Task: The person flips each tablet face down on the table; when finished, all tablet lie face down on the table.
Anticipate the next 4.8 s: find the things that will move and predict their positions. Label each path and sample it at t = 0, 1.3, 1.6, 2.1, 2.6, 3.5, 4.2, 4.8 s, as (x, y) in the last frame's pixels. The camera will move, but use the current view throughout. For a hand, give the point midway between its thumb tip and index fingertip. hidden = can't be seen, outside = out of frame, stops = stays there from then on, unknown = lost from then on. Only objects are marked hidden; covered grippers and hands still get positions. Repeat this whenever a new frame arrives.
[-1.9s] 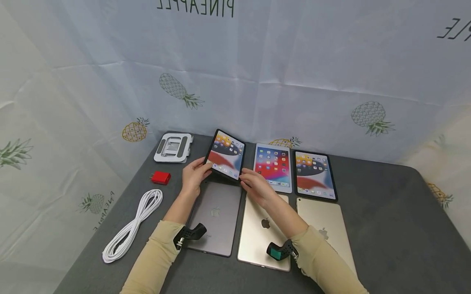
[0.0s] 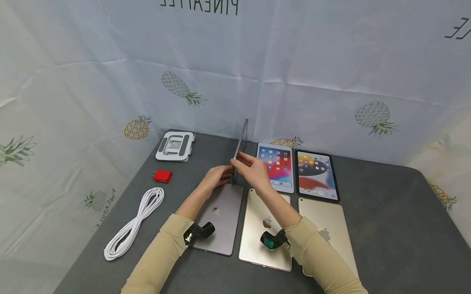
gray tablet with black bezel: (240, 149) (245, 154) (240, 157) (234, 158) stops
left hand: (230, 167) (228, 174) (222, 176) (215, 173) (212, 170) (213, 173) (213, 172) (233, 175)
right hand: (234, 156) (246, 164) (243, 169) (244, 172) (245, 175) (245, 175) (245, 176) (266, 173)

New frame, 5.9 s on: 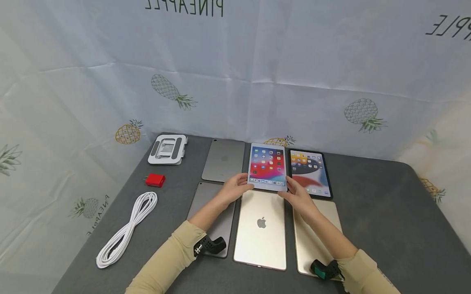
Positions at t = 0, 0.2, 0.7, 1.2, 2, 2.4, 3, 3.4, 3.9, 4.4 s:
gold tablet with white bezel: (267, 167) (267, 167) (267, 166) (266, 163) (264, 157) (266, 156) (274, 155) (278, 155) (279, 158) (276, 160)
left hand: (250, 181) (250, 180) (251, 179) (249, 174) (255, 166) (262, 165) (275, 170) (277, 177) (270, 178) (259, 176)
right hand: (284, 185) (284, 185) (283, 184) (281, 184) (271, 182) (271, 170) (274, 162) (280, 162) (286, 164) (290, 170)

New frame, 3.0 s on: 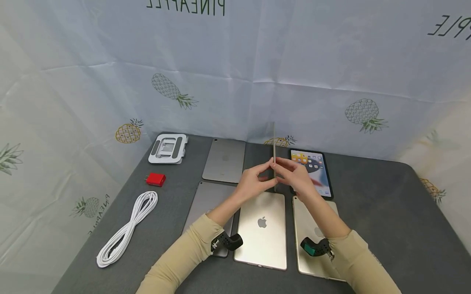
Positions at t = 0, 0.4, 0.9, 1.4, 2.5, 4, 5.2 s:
gold tablet with white bezel: (274, 154) (279, 154) (280, 157) (277, 160) (267, 164) stops
left hand: (276, 170) (278, 176) (270, 178) (259, 175) (250, 178) (242, 186) (284, 191)
right hand: (274, 162) (281, 162) (287, 164) (291, 170) (279, 183) (284, 186) (322, 187)

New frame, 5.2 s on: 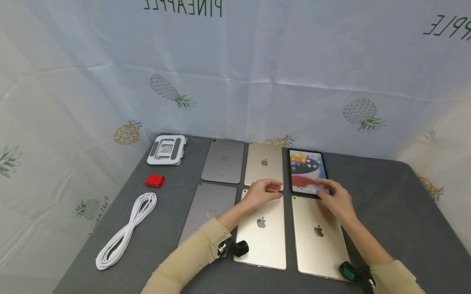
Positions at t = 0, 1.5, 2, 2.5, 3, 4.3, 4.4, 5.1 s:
dark gray tablet with black bezel: (308, 173) (309, 173) (310, 172) (310, 173) (308, 172) (301, 161) (302, 161) (311, 162)
left hand: (283, 191) (294, 191) (295, 189) (294, 189) (291, 185) (301, 171) (303, 170) (301, 185)
right hand: (321, 187) (332, 190) (336, 187) (339, 186) (334, 187) (304, 181) (303, 179) (316, 172)

